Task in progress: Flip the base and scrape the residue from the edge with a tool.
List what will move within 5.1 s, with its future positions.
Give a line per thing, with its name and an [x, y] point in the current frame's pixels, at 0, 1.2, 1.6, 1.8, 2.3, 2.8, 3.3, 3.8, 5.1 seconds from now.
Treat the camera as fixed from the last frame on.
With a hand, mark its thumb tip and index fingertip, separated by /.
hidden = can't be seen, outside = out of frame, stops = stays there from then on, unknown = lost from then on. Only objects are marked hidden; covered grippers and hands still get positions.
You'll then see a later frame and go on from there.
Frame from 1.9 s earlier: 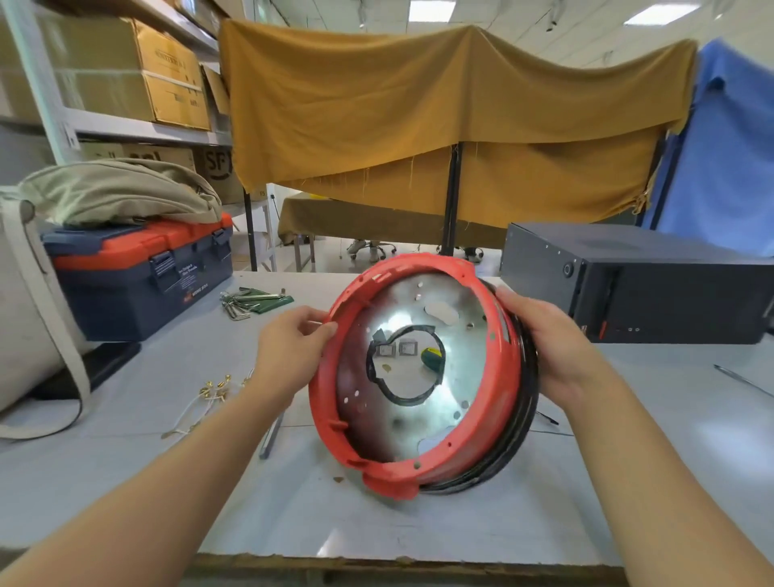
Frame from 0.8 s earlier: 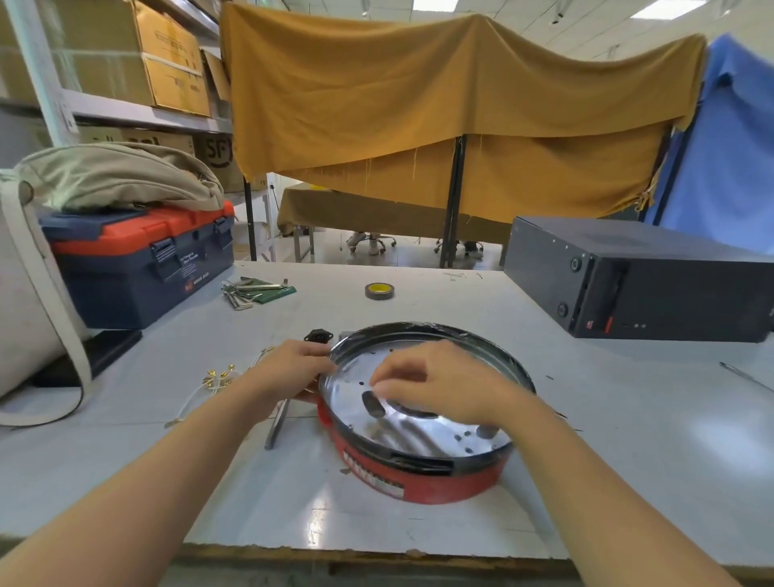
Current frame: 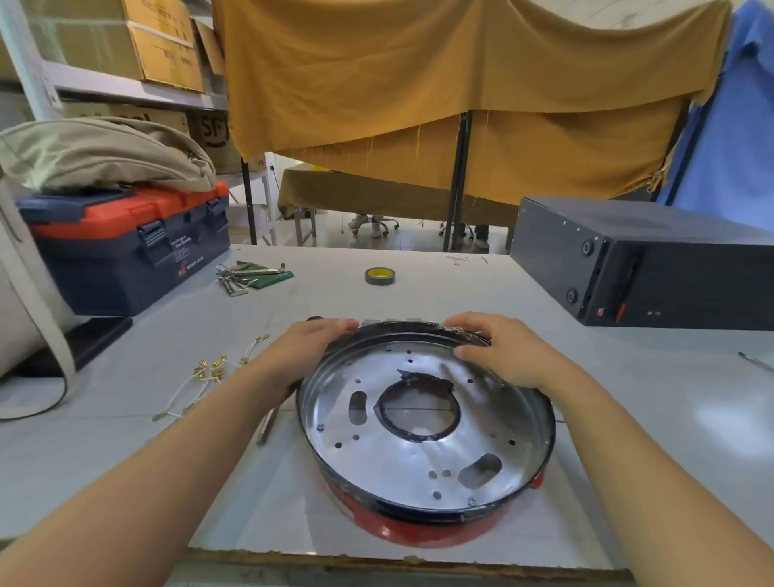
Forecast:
round red and black appliance base with metal plate: [423, 424] [427, 419] [444, 416] [445, 415] [430, 418] [423, 425] [425, 425] [423, 428] [426, 432]
slim silver screwdriver: [267, 424] [267, 424] [264, 437] [269, 430] [309, 339] [372, 325] [364, 324] [282, 345] [237, 370]
left hand: [346, 321]/[366, 326] [305, 396]/[298, 395] [308, 421]/[301, 409] [307, 409]/[301, 406] [323, 313]/[338, 316] [374, 327]/[395, 320] [338, 349]/[347, 332] [349, 342]/[354, 346] [345, 348]/[361, 369]
right hand: [454, 346]/[440, 326] [491, 347]/[454, 341] [496, 341]/[463, 344] [498, 341]/[464, 343] [465, 349]/[453, 342] [397, 323]/[381, 303] [392, 288]/[389, 309] [341, 327]/[337, 354] [311, 369]/[327, 369]

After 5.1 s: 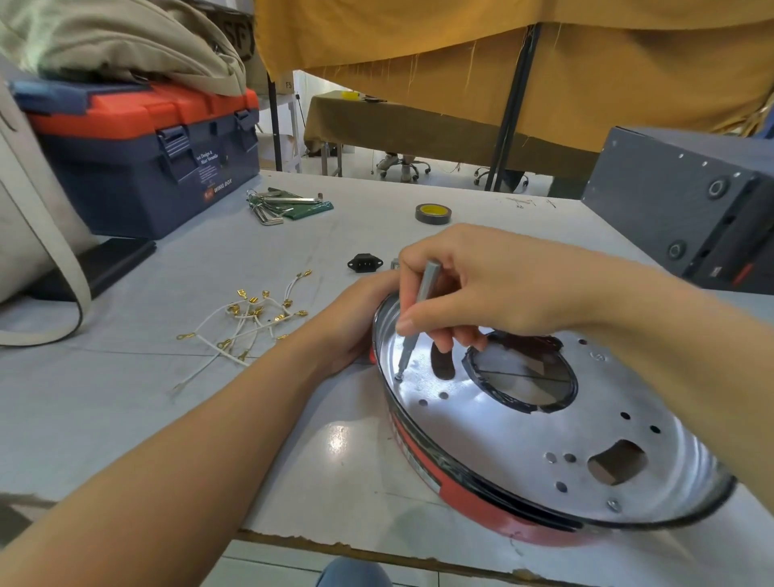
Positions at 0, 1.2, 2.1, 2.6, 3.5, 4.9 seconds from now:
slim silver screwdriver: [417, 315] [399, 314] [400, 312] [391, 303] [401, 314] [406, 316]
left hand: [420, 292]/[438, 320] [409, 306]/[428, 343] [403, 301]/[429, 329] [389, 306]/[407, 298] [413, 304]/[430, 329] [411, 302]/[438, 312]
right hand: [390, 317]/[412, 318] [371, 299]/[403, 345] [387, 324]/[396, 319] [358, 290]/[392, 310] [374, 301]/[429, 345] [371, 295]/[427, 329]

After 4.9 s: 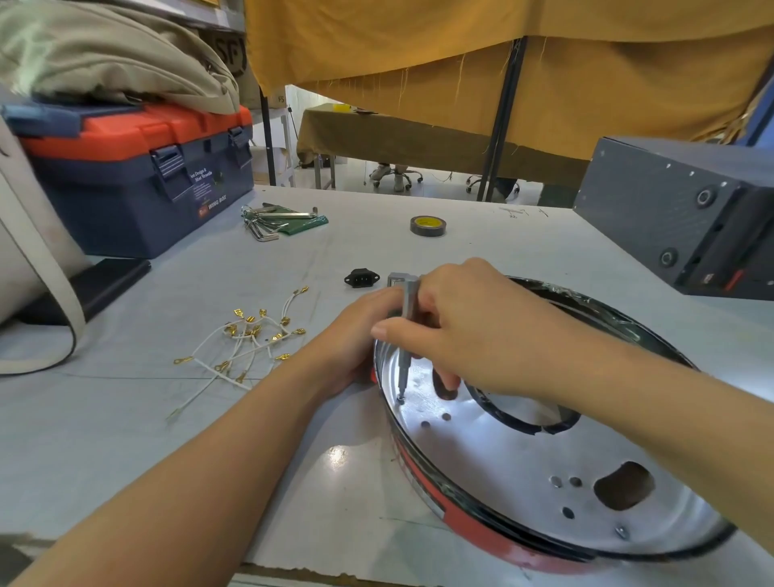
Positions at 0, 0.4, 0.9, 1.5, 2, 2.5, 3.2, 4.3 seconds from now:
left hand: [410, 320]/[438, 331] [411, 319]/[426, 351] [415, 306]/[440, 330] [411, 320]/[430, 355] [412, 311]/[436, 338] [413, 320]/[438, 342] [412, 316]/[440, 341] [417, 315]/[441, 334]
right hand: [371, 317]/[428, 349] [381, 326]/[412, 375] [401, 342]/[405, 352] [377, 325]/[394, 336] [384, 334]/[408, 349] [392, 343]/[386, 345] [388, 340]/[385, 336] [401, 350]/[403, 349]

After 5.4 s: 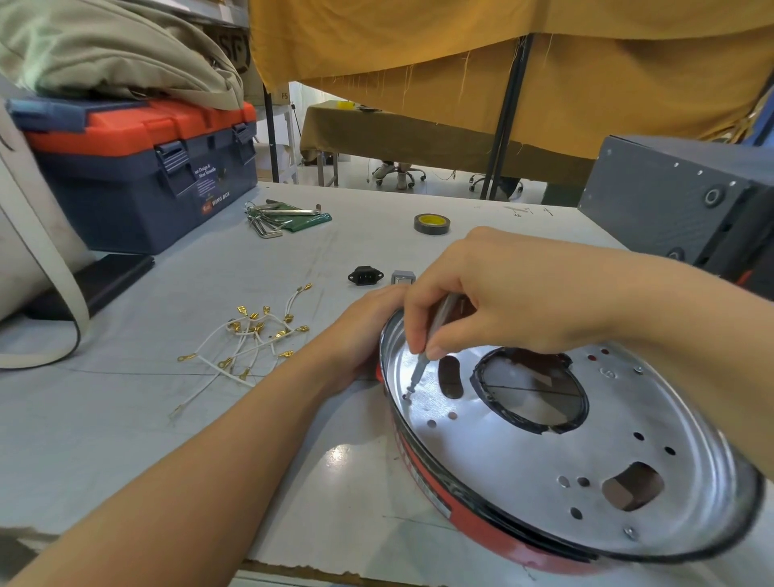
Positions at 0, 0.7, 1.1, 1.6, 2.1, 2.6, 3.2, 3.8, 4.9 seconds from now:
slim silver screwdriver: [432, 339] [436, 338] [451, 356] [455, 346] [460, 336] [478, 308] [447, 293] [530, 292] [528, 278]
small silver screw: [408, 395] [408, 395] [409, 396] hidden hidden hidden hidden [360, 324] hidden
right hand: [410, 348]/[406, 352] [416, 352]/[412, 352] [441, 345]/[421, 354] unknown

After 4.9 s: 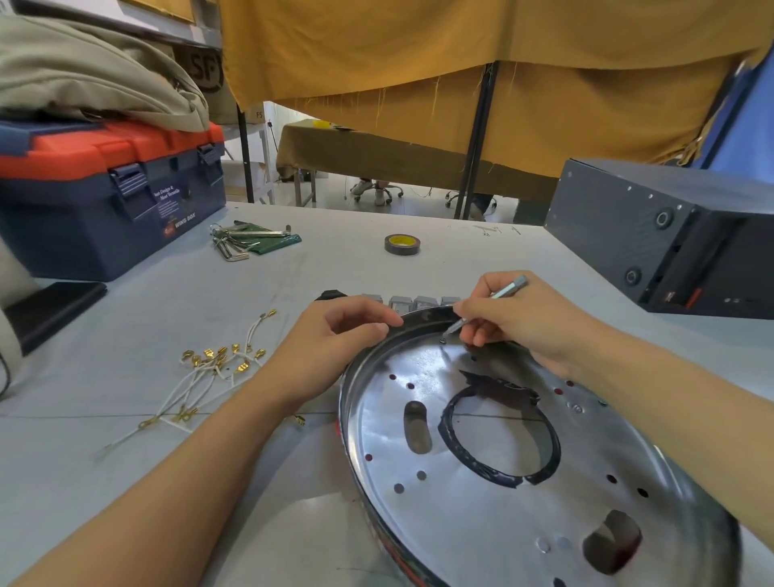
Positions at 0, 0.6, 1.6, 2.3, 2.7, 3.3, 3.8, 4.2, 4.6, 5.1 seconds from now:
slim silver screwdriver: [489, 304] [477, 303] [453, 311] [461, 299] [448, 311] [460, 302] [453, 299] [454, 300] [453, 306] [458, 297]
right hand: [452, 306]/[464, 317] [440, 310]/[465, 317] [429, 292]/[459, 305] [439, 300]/[458, 306] [421, 289]/[470, 304] [438, 294]/[476, 309] [432, 298]/[456, 302] [434, 302]/[454, 302] [429, 291]/[457, 308] [443, 301]/[452, 303]

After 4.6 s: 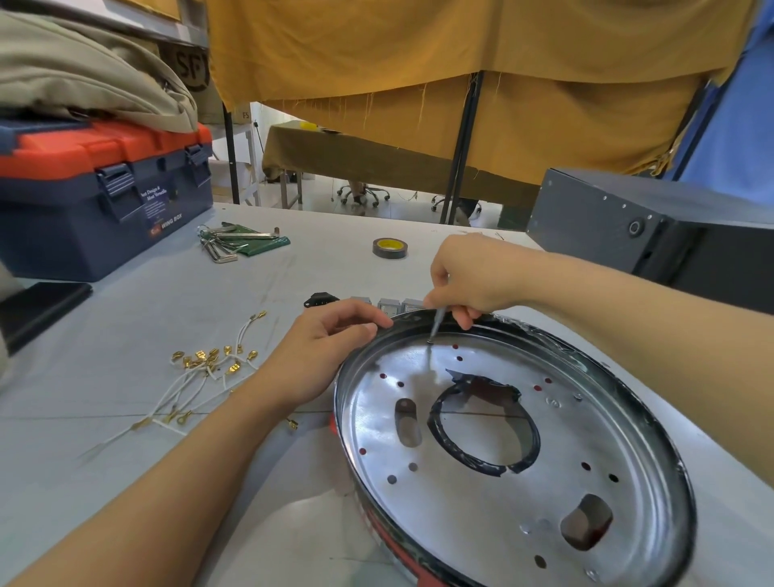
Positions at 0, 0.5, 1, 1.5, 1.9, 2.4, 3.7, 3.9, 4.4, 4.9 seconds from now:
slim silver screwdriver: [440, 309] [445, 300] [438, 307] [446, 302] [441, 307] [444, 303] [451, 302] [451, 302] [451, 298] [448, 295]
left hand: [371, 323]/[392, 323] [371, 324]/[391, 324] [371, 323]/[394, 325] [371, 322]/[393, 324] [370, 323]/[393, 324] [369, 323]/[392, 326] [420, 336]/[448, 331] [415, 332]/[448, 328] [417, 332]/[448, 330] [421, 334]/[449, 336]
right hand: [417, 294]/[444, 311] [430, 303]/[439, 306] [406, 293]/[429, 303] [428, 301]/[424, 304] [415, 284]/[427, 302] [412, 288]/[423, 295] [426, 275]/[419, 263] [433, 277]/[419, 251] [429, 270]/[435, 272] [428, 275]/[439, 280]

